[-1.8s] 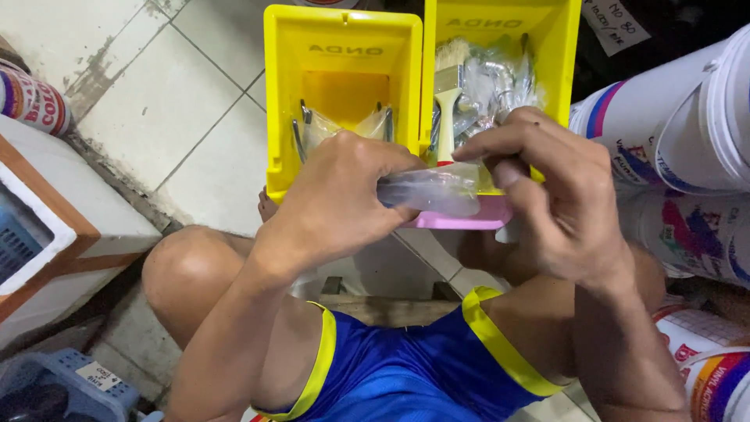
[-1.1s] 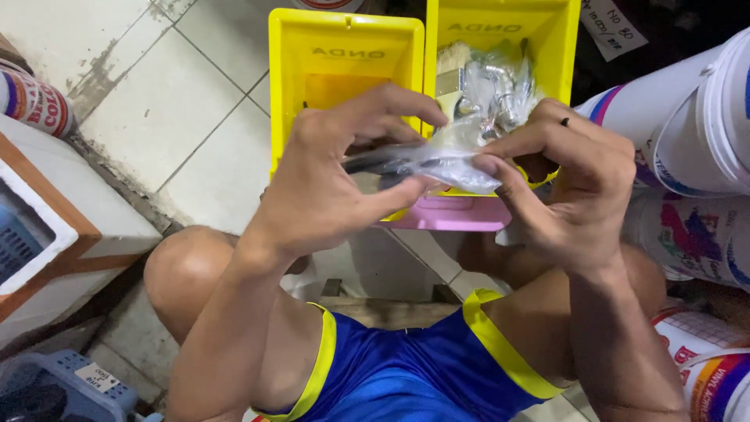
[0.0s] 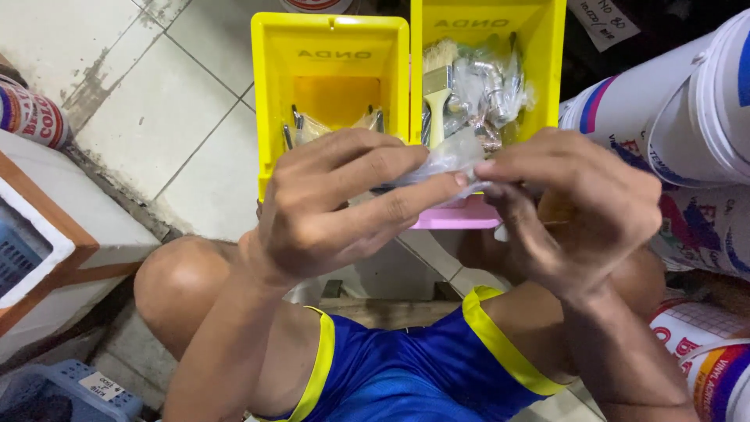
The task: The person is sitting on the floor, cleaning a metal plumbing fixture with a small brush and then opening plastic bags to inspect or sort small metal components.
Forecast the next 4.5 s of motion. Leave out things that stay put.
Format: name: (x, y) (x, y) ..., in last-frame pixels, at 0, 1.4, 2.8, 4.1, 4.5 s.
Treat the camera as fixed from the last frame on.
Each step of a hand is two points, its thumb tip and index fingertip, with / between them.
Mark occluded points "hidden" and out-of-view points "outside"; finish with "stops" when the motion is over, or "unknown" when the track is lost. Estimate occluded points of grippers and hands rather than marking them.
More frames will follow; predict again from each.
chrome faucet in clear plastic bag: (439, 166) (428, 188) (422, 189) (315, 57) (336, 83)
small black pen-like tool: (506, 184) (498, 190) (476, 178) (530, 98) (528, 111)
left hand: (438, 189)/(454, 185) (426, 211)/(443, 200) (427, 193)/(445, 182) (314, 74)/(301, 36) (320, 69)/(315, 31)
right hand: (482, 185)/(494, 173) (508, 207)/(538, 178) (466, 184)/(473, 169) (537, 101)/(557, 85) (527, 114)/(546, 95)

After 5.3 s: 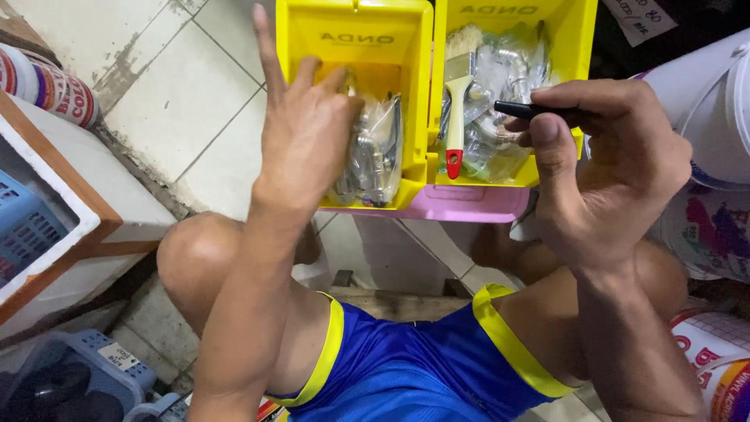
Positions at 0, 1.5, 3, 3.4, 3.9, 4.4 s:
chrome faucet in clear plastic bag: (366, 127) (372, 144) stops
small black pen-like tool: (534, 113) (691, 76) hidden hidden hidden hidden
paintbrush with red-tipped cream handle: (457, 100) (457, 100) (500, 207) (480, 205) (479, 208) (467, 195)
left hand: (340, 113)/(360, 97) (302, 103)/(307, 86) (387, 83)/(390, 52) (389, 88)/(387, 64) (388, 88)/(387, 65) (400, 82)/(404, 56)
right hand: (532, 120)/(553, 95) (648, 67)/(686, 51) (581, 225)/(560, 211) (537, 215)/(534, 202) (523, 231)/(486, 193) (500, 193)/(499, 184)

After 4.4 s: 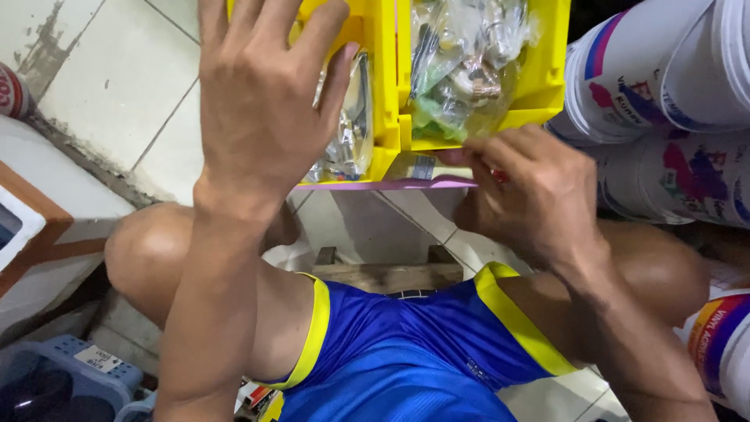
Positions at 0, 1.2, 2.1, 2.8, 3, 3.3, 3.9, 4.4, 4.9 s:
small black pen-like tool: hidden hidden hidden hidden hidden (468, 59) (432, 22) (417, 45) (433, 54)
chrome faucet in clear plastic bag: hidden (462, 61) (336, 9) outside outside outside outside (342, 92) (362, 65)
left hand: (347, 37)/(346, 3) (456, 120)/(470, 49) (290, 1)/outside outside outside outside (287, 31)/outside (355, 118)/(362, 70) (378, 87)/(391, 28)
right hand: (469, 157)/(467, 147) (514, 39)/(522, 17) (460, 173)/(442, 152) (473, 200)/(447, 148) (467, 164)/(460, 144) (463, 76)/(483, 55) (396, 45)/(399, 14) (398, 55)/(387, 35) (441, 70)/(414, 47)

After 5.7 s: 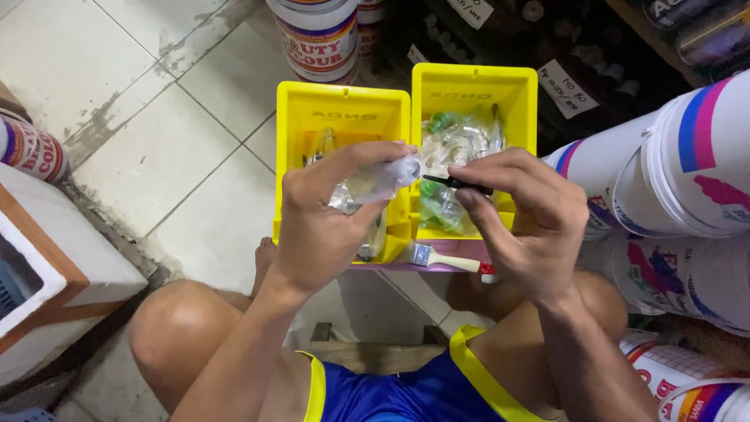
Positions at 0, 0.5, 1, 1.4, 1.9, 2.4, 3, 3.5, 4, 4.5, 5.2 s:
small black pen-like tool: (462, 184) (439, 191) (439, 185) (463, 186) (464, 193) (448, 191) (477, 187) (470, 189) (481, 196) (473, 207) (454, 201)
chrome faucet in clear plastic bag: (381, 179) (393, 195) (395, 189) (398, 188) (396, 182) (397, 194) (402, 192) (417, 197) (415, 234) (411, 218) (404, 216)
left hand: (396, 197)/(407, 149) (395, 208)/(418, 168) (403, 201)/(414, 164) (401, 211)/(418, 162) (396, 206)/(407, 158) (400, 216)/(423, 169) (404, 215)/(415, 169) (412, 217)/(416, 175) (414, 243)/(437, 192) (406, 228)/(409, 176) (403, 223)/(406, 173)
right hand: (456, 198)/(457, 172) (437, 208)/(433, 180) (438, 204)/(451, 174) (456, 200)/(473, 175) (469, 209)/(468, 180) (458, 206)/(453, 182) (478, 199)/(490, 181) (481, 206)/(483, 184) (485, 212)/(499, 189) (470, 220)/(461, 212) (463, 214)/(466, 195)

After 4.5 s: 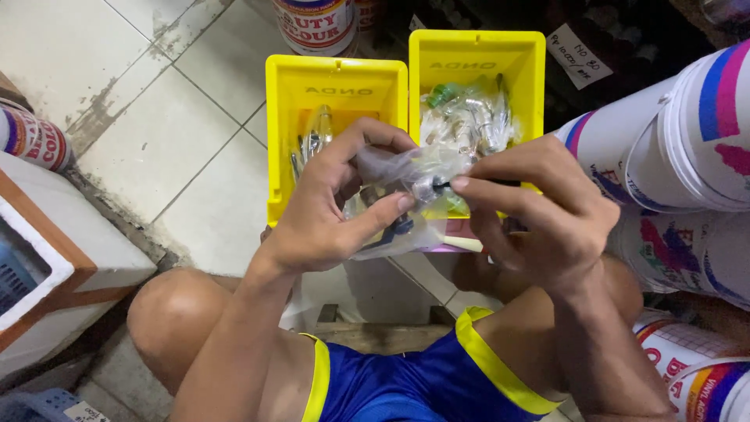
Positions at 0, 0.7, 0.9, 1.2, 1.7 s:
small black pen-like tool: (475, 183) (454, 177) (460, 175) (480, 173) (455, 172)
chrome faucet in clear plastic bag: (408, 197) (400, 194) (401, 194) (393, 176) (397, 179)
left hand: (404, 208)/(405, 152) (399, 202)/(401, 148) (398, 203)/(399, 146) (397, 191)/(391, 136) (405, 203)/(392, 143)
right hand: (472, 198)/(461, 188) (464, 191)/(466, 170) (473, 187)/(475, 166) (488, 188)/(492, 166) (457, 188)/(463, 169)

